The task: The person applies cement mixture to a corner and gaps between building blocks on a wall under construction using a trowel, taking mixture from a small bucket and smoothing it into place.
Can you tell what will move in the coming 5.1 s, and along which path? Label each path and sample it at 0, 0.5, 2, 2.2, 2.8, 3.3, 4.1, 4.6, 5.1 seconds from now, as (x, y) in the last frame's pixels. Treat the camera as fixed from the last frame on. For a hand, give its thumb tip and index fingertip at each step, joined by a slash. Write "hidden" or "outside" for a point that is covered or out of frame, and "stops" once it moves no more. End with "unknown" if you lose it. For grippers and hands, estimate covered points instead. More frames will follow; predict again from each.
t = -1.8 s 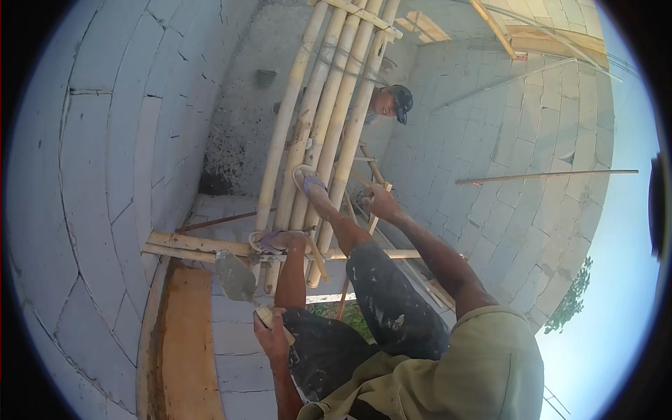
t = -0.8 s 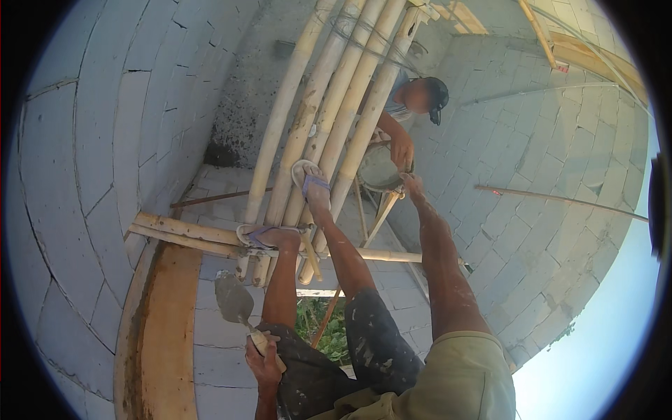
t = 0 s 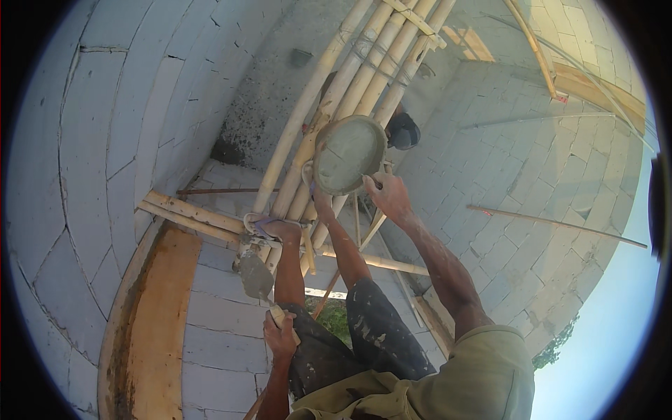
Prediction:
wooden-handled trowel: (259, 283) (262, 284) (256, 278) (254, 277) (244, 274) (243, 282) outside hidden hidden
cement-stained orange bucket with wire handle: (350, 155) (323, 135) (321, 134) (321, 134) (321, 134) (321, 134) hidden hidden hidden
cement-stained orange bucket with wire handle: hidden hidden (401, 130) (401, 130) (398, 162) (400, 197) outside outside hidden
left hand: (288, 315)/(285, 311) (291, 311)/(289, 310) (281, 307)/(280, 305) (280, 306)/(278, 305) (267, 305)/(266, 302) (277, 314)/(270, 307) outside (187, 402)/(186, 375) unknown
right hand: (367, 176)/(375, 186) (330, 135)/(338, 139) (406, 172)/(411, 169) (405, 168)/(413, 165) (413, 172)/(410, 177) (434, 193)/(429, 194) outside unknown

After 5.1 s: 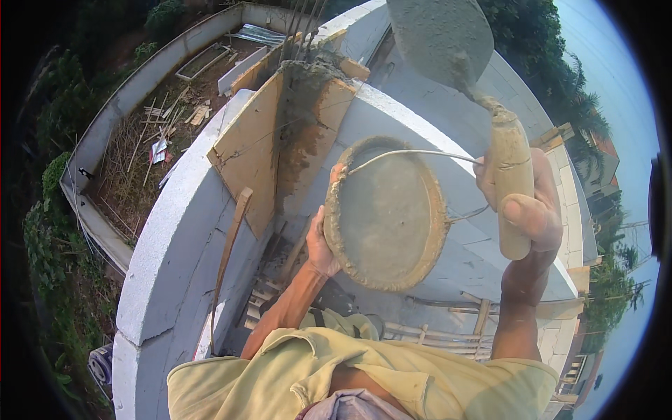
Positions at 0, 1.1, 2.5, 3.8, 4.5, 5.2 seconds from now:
wooden-handled trowel: (460, 68) outside outside outside outside outside
cement-stained orange bucket with wire handle: (385, 214) (362, 66) (408, 65) (413, 41) (410, 34) (414, 32)
left hand: (318, 204)/(352, 191) (332, 77)/(366, 66) (269, 152)/(248, 122) (333, 68)/(343, 74) (333, 61)/(340, 74) (346, 64)/(347, 81)
right hand: (518, 201)/(487, 181) (388, 11)/(389, 1) outside outside outside outside

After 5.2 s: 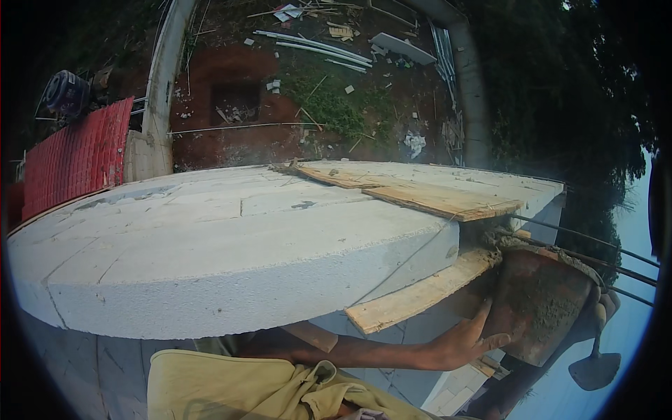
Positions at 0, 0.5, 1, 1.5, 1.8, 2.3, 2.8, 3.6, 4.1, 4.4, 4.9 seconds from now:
wooden-handled trowel: (595, 363) (595, 381) (587, 379) (580, 403) hidden hidden (426, 368) (510, 314) (520, 292) (515, 292) (362, 340)
cement-stained orange bucket with wire handle: (541, 304) (544, 311) (535, 311) (534, 315) (526, 331) (487, 403) (346, 366) (275, 283) (275, 290) (281, 293) (310, 318)
left hand: (506, 336)/(485, 301) (506, 343)/(488, 300) (504, 344)/(489, 296) (499, 345)/(485, 292) (492, 350)/(483, 297) (439, 373)/(451, 337) (367, 331)/(355, 333) (268, 272)/(267, 257) (264, 283)/(262, 266) (268, 285)/(270, 271) (300, 302)/(298, 292)
right hand: (594, 285)/(594, 293) (598, 293)/(597, 302) (596, 289)/(597, 302) (596, 291)/(597, 302) (591, 334)/(591, 343) (565, 410)/(562, 412) (404, 402)/(414, 401) (490, 346)/(499, 336) (506, 322)/(507, 311) (498, 320)/(499, 316) (361, 368)/(371, 355)

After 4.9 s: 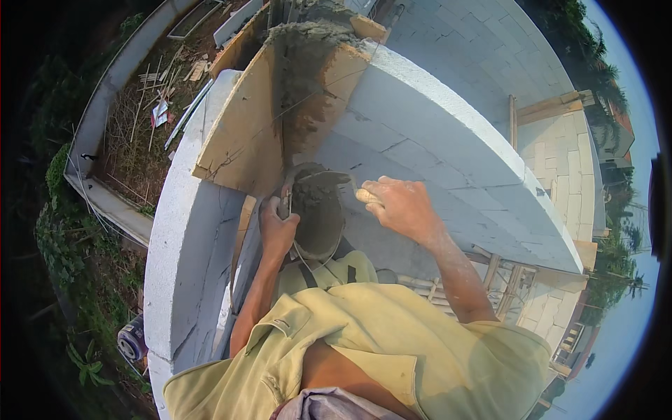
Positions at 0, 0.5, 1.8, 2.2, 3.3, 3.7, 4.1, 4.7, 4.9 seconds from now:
wooden-handled trowel: (338, 182) (345, 209) (239, 41) (341, 182) (320, 217) (271, 114) (284, 55) (360, 189) (354, 166)
cement-stained orange bucket with wire handle: (315, 213) (318, 200) (316, 209) (316, 203) (320, 194) (319, 203) (317, 206) (331, 195) (335, 195)
left hand: (292, 212)/(284, 208) (317, 208)/(307, 204) (292, 212)/(287, 208) (290, 205)/(286, 201) (291, 211)/(285, 201) (293, 215)/(286, 200) (289, 216)/(283, 206) (313, 195)/(303, 194) (312, 195)/(305, 195)
right hand: (373, 201)/(369, 183) (348, 212)/(356, 212) (279, 31)/(234, 38) (392, 216)/(381, 187) (356, 243)/(347, 240) (363, 152)/(312, 152) (368, 109)/(321, 109) (386, 216)/(383, 204) (377, 206)/(375, 190)

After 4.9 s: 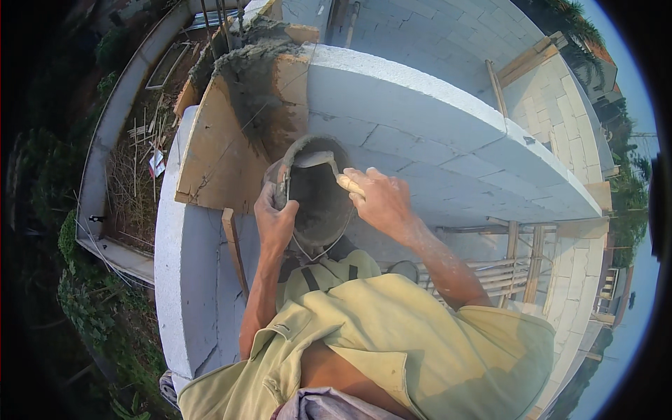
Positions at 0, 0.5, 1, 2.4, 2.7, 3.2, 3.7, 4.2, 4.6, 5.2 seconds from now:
wooden-handled trowel: (323, 162) (323, 187) (327, 180) (200, 76) (213, 79) (317, 213) (336, 190) (311, 219) (284, 43) (312, 174)
cement-stained orange bucket with wire handle: (313, 193) (312, 190) (311, 192) (312, 209) (306, 207) (316, 187) (309, 193) (308, 197) (320, 217) (298, 230)
left hand: (292, 199)/(285, 200) (291, 198)/(281, 197) (293, 201)/(283, 199) (288, 214)/(278, 206) (279, 218)/(270, 209) (292, 198)/(285, 198) (306, 207)/(294, 208) (289, 214)/(282, 213) (294, 228)/(287, 221) (281, 243)/(276, 235)
right hand: (356, 194)/(350, 179) (355, 206)/(350, 190) (345, 204)/(336, 183) (256, 84)/(213, 96) (288, 109)/(247, 117) (353, 215)/(340, 198) (342, 214)/(341, 192) (348, 223)/(334, 227) (314, 106)/(305, 81) (325, 226)/(330, 219)

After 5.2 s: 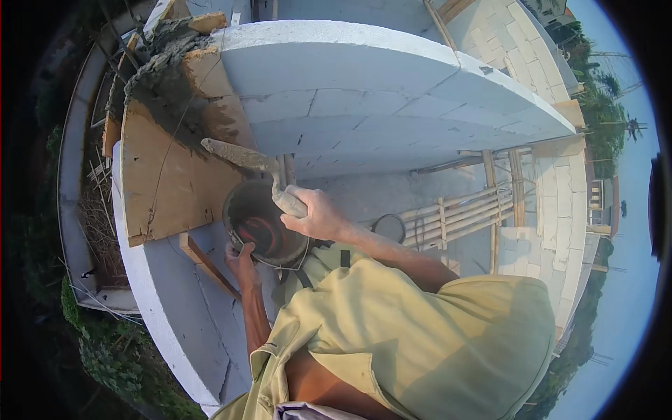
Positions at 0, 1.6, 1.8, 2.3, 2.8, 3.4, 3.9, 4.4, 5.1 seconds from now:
wooden-handled trowel: (257, 165) (405, 233) (405, 227) (387, 208) (374, 178) hidden hidden hidden hidden
cement-stained orange bucket with wire handle: (388, 230) (391, 229) (389, 231) (380, 228) (359, 215) (269, 213) hidden hidden (46, 166)
left hand: (253, 242)/(245, 235) (275, 332)/(269, 330) (272, 341)/(265, 340) (295, 324)/(286, 324) (317, 264)/(311, 262) (262, 230)/(297, 194) (61, 257)/(77, 184) (52, 186)/(66, 143) (51, 178)/(69, 132)
right hand: (286, 215)/(291, 205) (402, 236)/(406, 231) (402, 233)/(406, 230) (380, 226)/(384, 223) (369, 217)/(369, 210) (441, 281)/(340, 203) unknown

